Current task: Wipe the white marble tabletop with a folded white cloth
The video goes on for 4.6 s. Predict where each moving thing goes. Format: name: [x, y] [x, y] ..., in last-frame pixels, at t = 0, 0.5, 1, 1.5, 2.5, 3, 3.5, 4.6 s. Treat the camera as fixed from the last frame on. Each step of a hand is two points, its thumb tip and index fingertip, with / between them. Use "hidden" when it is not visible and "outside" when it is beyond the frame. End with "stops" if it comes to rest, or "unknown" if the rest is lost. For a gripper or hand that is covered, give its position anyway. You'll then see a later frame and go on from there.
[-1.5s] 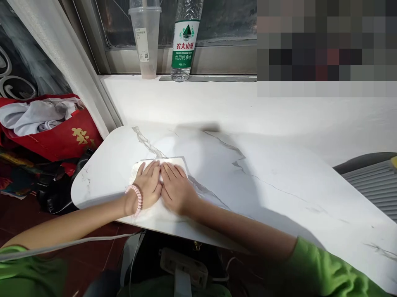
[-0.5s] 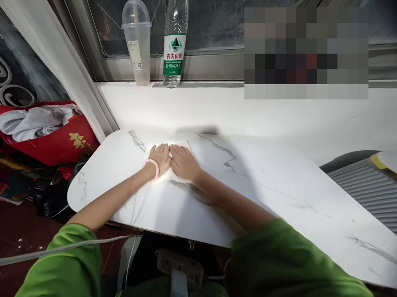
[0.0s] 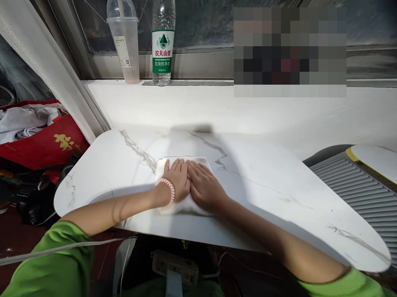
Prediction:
folded white cloth: [184, 185] [187, 149] [192, 191] [207, 168] [242, 205] [241, 168] [242, 163] [259, 154]
left hand: [186, 177]/[186, 165] [184, 143]/[187, 139] [196, 184]/[197, 168] [206, 160]/[208, 150] [261, 204]/[248, 181] [254, 159]/[248, 150] [245, 156]/[243, 148] [267, 148]/[264, 143]
right hand: [189, 180]/[183, 165] [189, 145]/[186, 136] [199, 188]/[195, 170] [210, 163]/[205, 150] [257, 205]/[247, 182] [254, 164]/[243, 151] [248, 159]/[241, 148] [269, 151]/[262, 141]

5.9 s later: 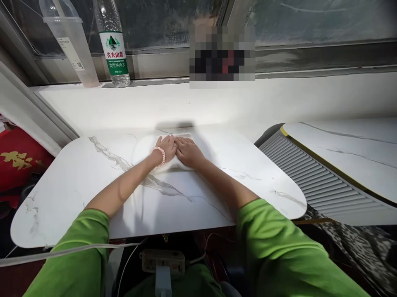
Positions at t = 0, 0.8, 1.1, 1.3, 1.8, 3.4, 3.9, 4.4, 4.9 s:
folded white cloth: [174, 153] [168, 173] [169, 173] [168, 173] [168, 174] [169, 173] [168, 174] [172, 186] [160, 160]
left hand: [173, 146]/[174, 140] [166, 166]/[171, 159] [163, 164]/[168, 158] [163, 165]/[168, 158] [163, 165]/[168, 158] [163, 166]/[168, 158] [163, 165]/[168, 155] [173, 178]/[172, 163] [158, 153]/[160, 143]
right hand: [176, 148]/[171, 140] [171, 184]/[167, 183] outside outside [168, 293]/[153, 283] [167, 282]/[156, 277] [177, 281]/[148, 280] [177, 180]/[175, 171] [163, 153]/[162, 143]

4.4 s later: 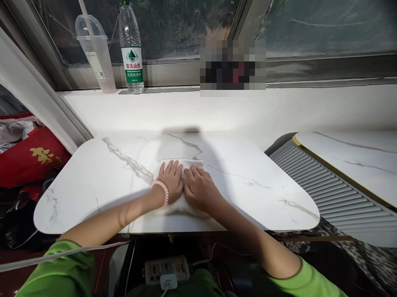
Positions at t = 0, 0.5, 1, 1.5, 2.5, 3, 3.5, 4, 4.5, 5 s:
folded white cloth: [180, 187] [169, 162] [161, 153] [144, 200] [124, 174] [77, 197] [111, 149] [112, 180] [121, 179] [130, 155]
left hand: [181, 179]/[181, 166] [168, 155]/[169, 145] [160, 149]/[160, 141] [139, 194]/[143, 178] [122, 170]/[125, 159] [72, 190]/[81, 176] [108, 146]/[113, 139] [111, 178]/[112, 166] [118, 175]/[122, 165] [127, 150]/[130, 143]
right hand: [186, 182]/[184, 173] [172, 155]/[171, 146] [163, 152]/[162, 142] [143, 200]/[141, 180] [123, 174]/[125, 159] [70, 197]/[78, 176] [108, 147]/[112, 139] [113, 181]/[112, 167] [121, 179]/[119, 172] [130, 152]/[129, 145]

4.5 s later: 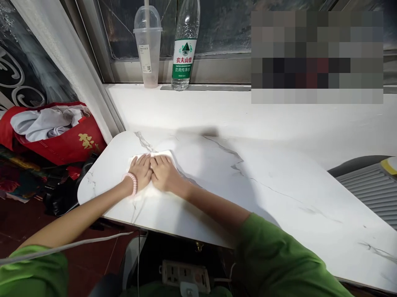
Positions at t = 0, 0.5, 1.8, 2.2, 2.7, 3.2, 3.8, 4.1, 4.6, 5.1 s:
folded white cloth: [151, 173] [160, 150] [185, 146] [195, 183] [212, 173] [212, 155] [235, 209] [236, 170] [236, 162] [342, 234]
left hand: [149, 169]/[152, 159] [158, 145]/[162, 138] [184, 141]/[186, 134] [197, 177]/[195, 163] [212, 165]/[216, 155] [212, 148]/[212, 140] [244, 205]/[240, 184] [237, 164]/[237, 153] [239, 156]/[238, 146] [361, 231]/[341, 202]
right hand: [153, 173]/[150, 166] [162, 147]/[160, 140] [187, 143]/[185, 137] [200, 181]/[194, 166] [216, 170]/[207, 159] [217, 151]/[216, 142] [245, 205]/[236, 183] [241, 165]/[235, 153] [242, 158]/[238, 147] [356, 232]/[335, 204]

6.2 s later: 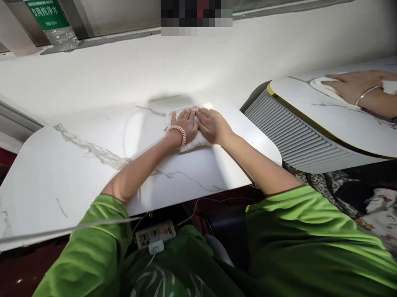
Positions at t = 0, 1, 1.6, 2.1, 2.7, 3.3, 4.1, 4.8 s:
folded white cloth: [191, 129] [164, 118] [157, 170] [139, 132] [133, 144] [115, 154] [92, 167] [52, 165]
left hand: [194, 122]/[194, 112] [163, 112]/[164, 105] [157, 166]/[160, 149] [135, 128]/[139, 119] [131, 139]/[133, 128] [113, 150]/[114, 140] [88, 164]/[93, 150] [48, 162]/[54, 150]
right hand: [197, 122]/[194, 112] [163, 110]/[161, 105] [158, 167]/[158, 149] [137, 128]/[138, 121] [133, 139]/[132, 127] [116, 151]/[114, 140] [88, 167]/[91, 150] [47, 164]/[52, 150]

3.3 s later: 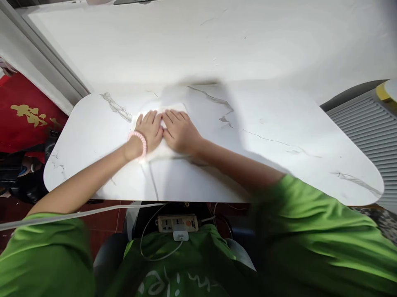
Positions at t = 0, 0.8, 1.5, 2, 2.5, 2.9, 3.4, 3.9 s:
folded white cloth: [159, 132] [135, 140] [95, 130] [120, 116] [139, 171] [152, 112] [161, 120] [205, 161]
left hand: [161, 127]/[161, 116] [133, 136]/[137, 123] [92, 126]/[97, 116] [115, 112]/[119, 102] [139, 168]/[139, 151] [149, 109]/[152, 100] [161, 116]/[163, 105] [207, 157]/[210, 138]
right hand: [164, 129]/[161, 116] [133, 139]/[137, 122] [93, 128]/[96, 115] [118, 112]/[118, 102] [141, 172]/[136, 150] [153, 107]/[151, 103] [165, 116]/[160, 107] [210, 160]/[204, 136]

